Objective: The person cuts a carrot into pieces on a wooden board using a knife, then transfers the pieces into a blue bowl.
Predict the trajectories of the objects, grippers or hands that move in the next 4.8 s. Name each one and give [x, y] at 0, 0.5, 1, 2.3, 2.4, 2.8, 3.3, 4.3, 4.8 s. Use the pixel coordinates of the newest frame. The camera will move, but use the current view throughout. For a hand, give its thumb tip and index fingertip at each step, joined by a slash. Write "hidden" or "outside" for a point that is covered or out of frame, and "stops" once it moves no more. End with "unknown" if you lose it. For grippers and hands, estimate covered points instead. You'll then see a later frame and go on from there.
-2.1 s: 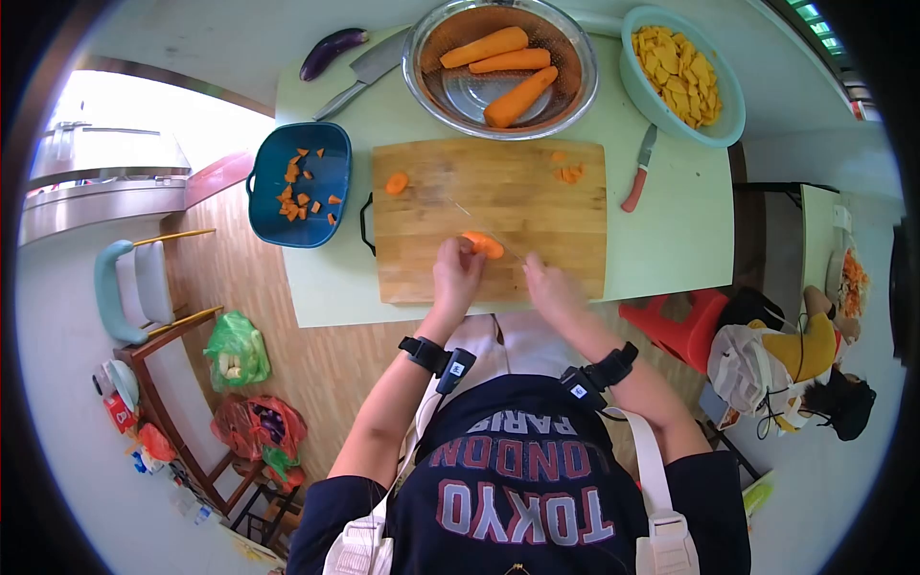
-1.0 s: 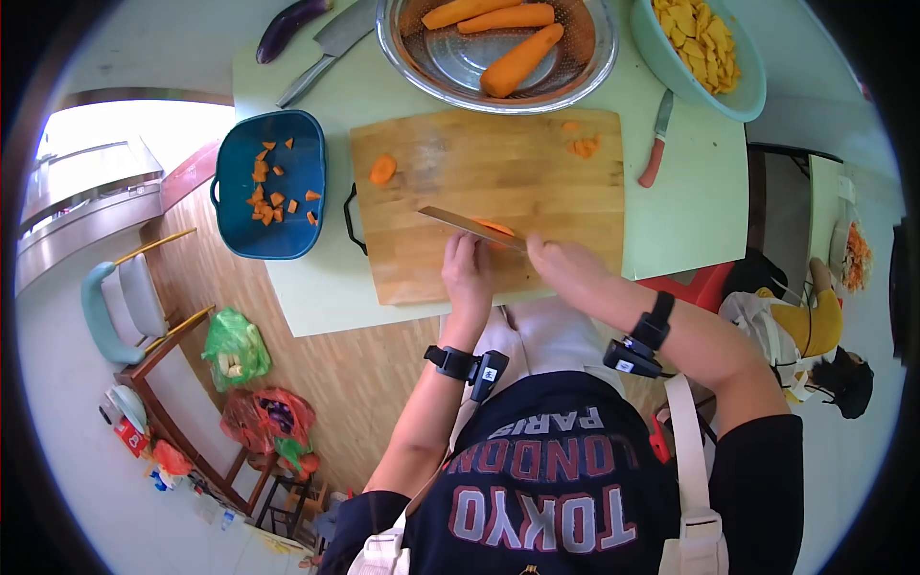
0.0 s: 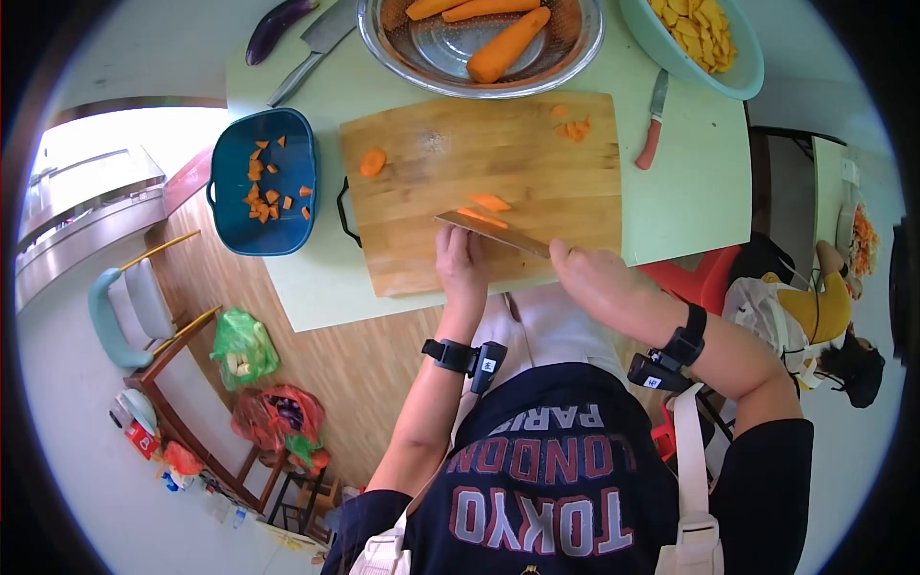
steel cleaver knife: [507, 237] [478, 225] [506, 243] [502, 235] [501, 240] [506, 244] [497, 239] [515, 248] [510, 248]
left hand: [472, 232]/[473, 223] [474, 233]/[473, 228] [471, 235]/[471, 222] [474, 236]/[472, 230] [474, 235]/[473, 228] [471, 238]/[470, 227] [437, 190]/[426, 175] [485, 189]/[456, 141] [480, 187]/[452, 140]
right hand: [579, 272]/[572, 259] [531, 245]/[535, 235] [562, 273]/[567, 266] [557, 274]/[573, 262] [557, 281]/[572, 270] [560, 280]/[576, 272] [535, 265]/[550, 257] [550, 274]/[566, 262] [545, 273]/[563, 263]

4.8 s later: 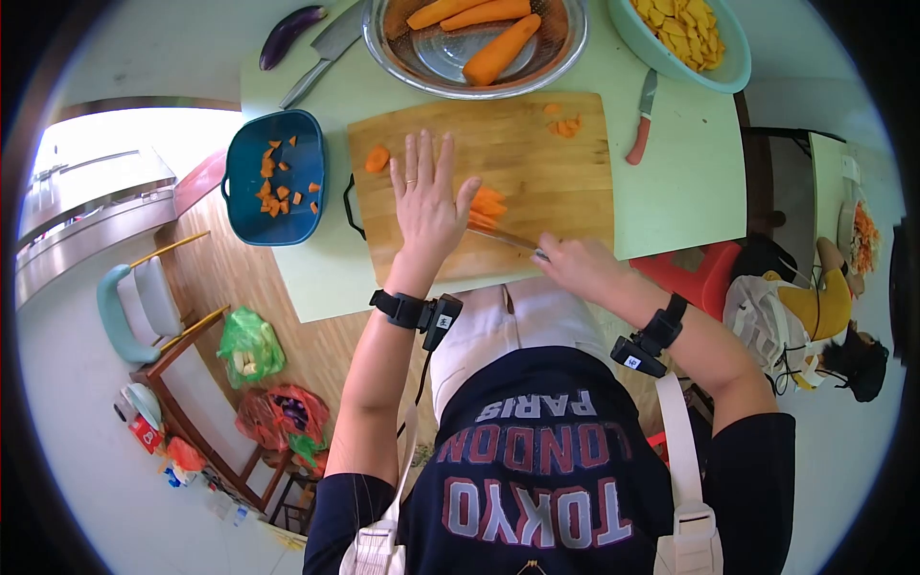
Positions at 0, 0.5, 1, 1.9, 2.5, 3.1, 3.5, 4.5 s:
steel cleaver knife: [503, 237] [497, 236] [492, 237] [495, 233] [521, 192] [550, 208] [553, 202] [524, 214]
carrot chunk: [486, 208] [486, 208] [486, 208] [486, 208] [486, 208] [432, 219] [419, 221] [419, 221]
left hand: [473, 179]/[447, 137] [471, 179]/[444, 139] [462, 169]/[439, 129] [470, 174]/[449, 133] [426, 212]/[419, 187] [436, 226]/[431, 209] [490, 200]/[493, 189] [482, 202]/[482, 200]
right hand: [536, 261]/[553, 252] [532, 262]/[548, 253] [529, 260]/[546, 253] [529, 258]/[544, 251] [567, 247]/[579, 247] [580, 266]/[591, 268] [581, 262]/[595, 269] [556, 261]/[572, 263]

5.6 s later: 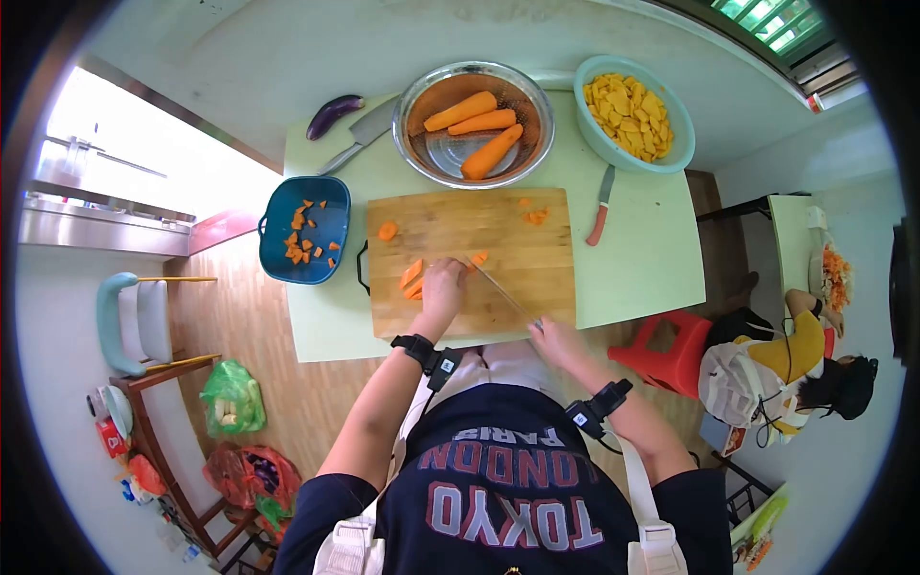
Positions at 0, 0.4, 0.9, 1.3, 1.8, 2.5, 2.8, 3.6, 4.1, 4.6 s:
steel cleaver knife: [506, 295] [499, 305] [519, 286] [503, 286] [509, 276] [512, 272] [514, 273] [510, 277] stops
left hand: [460, 274]/[463, 272] [405, 279]/[401, 270] [460, 262]/[456, 260] stops
right hand: [531, 326]/[545, 326] [528, 335]/[542, 335] [541, 327]/[554, 330] [529, 324]/[544, 326] [542, 306]/[559, 307] [548, 301]/[563, 299] [546, 299]/[559, 299] [547, 307]/[561, 307] stops

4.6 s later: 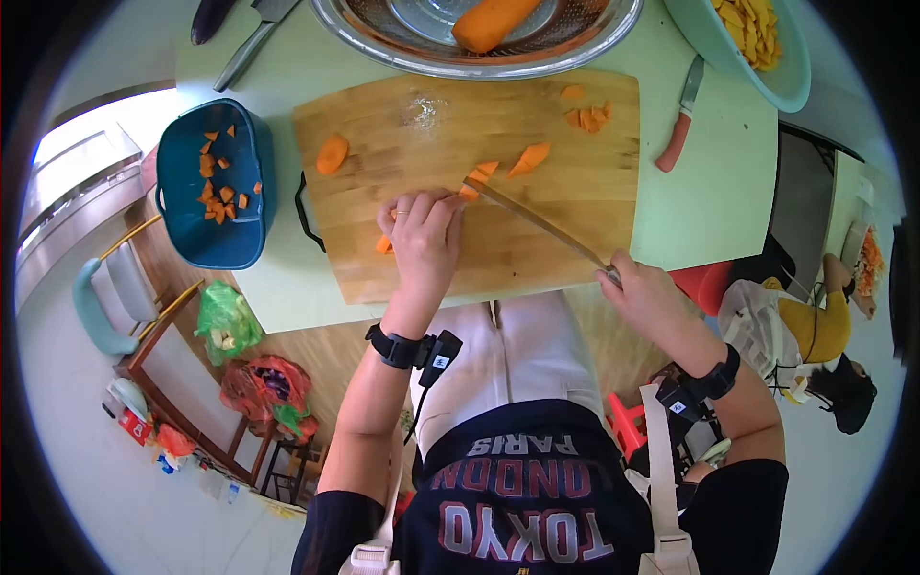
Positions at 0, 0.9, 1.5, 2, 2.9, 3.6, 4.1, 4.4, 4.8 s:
steel cleaver knife: [540, 223] [529, 232] [526, 227] [536, 248] [513, 264] [563, 249] [565, 243] [552, 263] [529, 248]
carrot chunk: [385, 243] [385, 243] [385, 243] [385, 243] [381, 223] [480, 199] [453, 186] [424, 182] [424, 182]
left hand: [456, 204]/[459, 202] [458, 214]/[456, 208] [456, 212]/[454, 209] [444, 218]/[442, 214] [382, 239]/[370, 222] [475, 231]/[468, 214] [455, 206]/[442, 190] [474, 225]/[469, 219] [477, 213]/[477, 210]
right hand: [600, 277]/[617, 269] [591, 287]/[610, 280] [583, 274]/[602, 273] [581, 300]/[601, 295] [559, 312]/[580, 306] [601, 317]/[617, 316] [598, 314]/[612, 314] [582, 318]/[600, 314] [572, 311]/[591, 309]

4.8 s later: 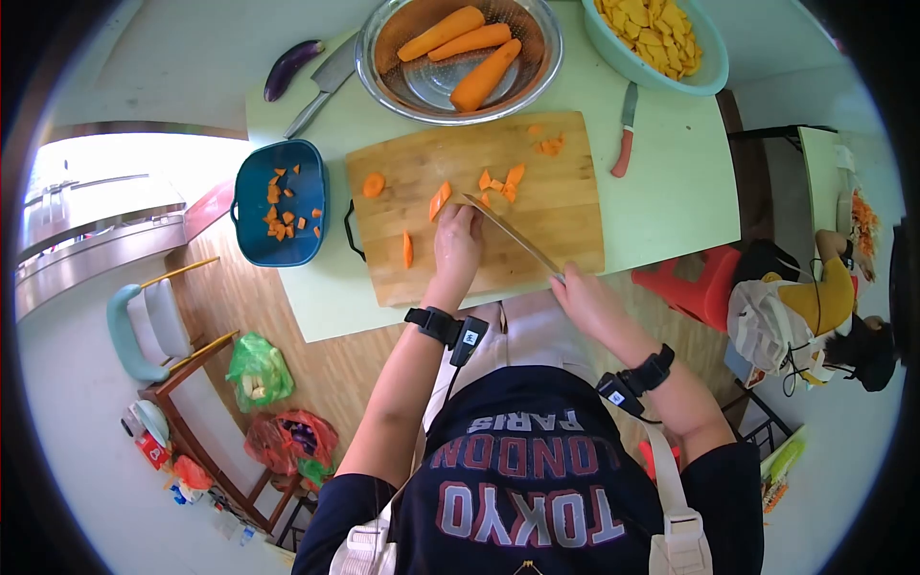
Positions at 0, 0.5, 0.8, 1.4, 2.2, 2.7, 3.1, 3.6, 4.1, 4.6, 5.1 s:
steel cleaver knife: [515, 236] [517, 243] [517, 248] [528, 238] [507, 240] [508, 268] [524, 246] [502, 242] [504, 232] [497, 247] [491, 218]
carrot chunk: [438, 201] [438, 201] [438, 201] [438, 201] [438, 201] [441, 200] [466, 212] [464, 209] [463, 216] [461, 216] [459, 223]
left hand: [477, 218]/[476, 216] [477, 220]/[476, 218] [474, 221]/[474, 217] [460, 231]/[459, 229] [466, 228]/[466, 226] [439, 214]/[433, 200] [465, 229]/[461, 221] [464, 222]/[465, 218] [460, 230]/[460, 227] [459, 227]/[461, 222] [455, 234]/[453, 230]
right hand: [553, 280]/[571, 281] [554, 286]/[572, 286] [553, 291]/[571, 291] [561, 277]/[575, 286] [536, 273]/[554, 279] [548, 303]/[566, 304] [554, 287]/[571, 291] [532, 278]/[551, 283] [525, 263]/[544, 264] [526, 281]/[544, 288] [523, 259]/[540, 267]

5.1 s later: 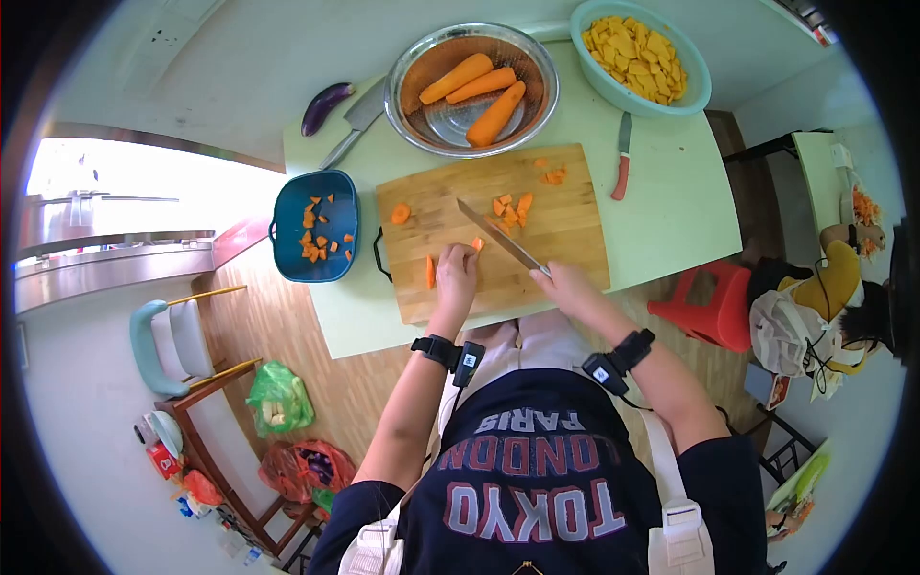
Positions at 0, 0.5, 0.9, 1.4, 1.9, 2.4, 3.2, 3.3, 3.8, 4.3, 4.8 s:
steel cleaver knife: [503, 239] [500, 267] [486, 236] [508, 286] [527, 261] [517, 269] [513, 274] [508, 271] [516, 277] [499, 268] [505, 286]
thin carrot strip: [430, 272] [430, 272] [430, 272] [433, 266] [475, 248] [475, 240] [474, 246] stops
left hand: [473, 256]/[470, 252] [473, 255]/[473, 252] [470, 254]/[468, 250] [437, 274]/[429, 265] [462, 253]/[457, 246] [473, 250]/[469, 248] [476, 258]/[473, 256] [475, 259]/[472, 257] [472, 263]/[470, 262] [473, 259]/[471, 262] [428, 253]/[420, 240]
right hand: [532, 273]/[549, 283] [529, 297]/[546, 304] [513, 263]/[528, 276] [538, 310]/[555, 311] [555, 294]/[573, 298] [541, 300]/[560, 300] [543, 308]/[562, 310] [537, 304]/[555, 306] [549, 308]/[568, 304] [528, 294]/[549, 296] [547, 314]/[565, 311]

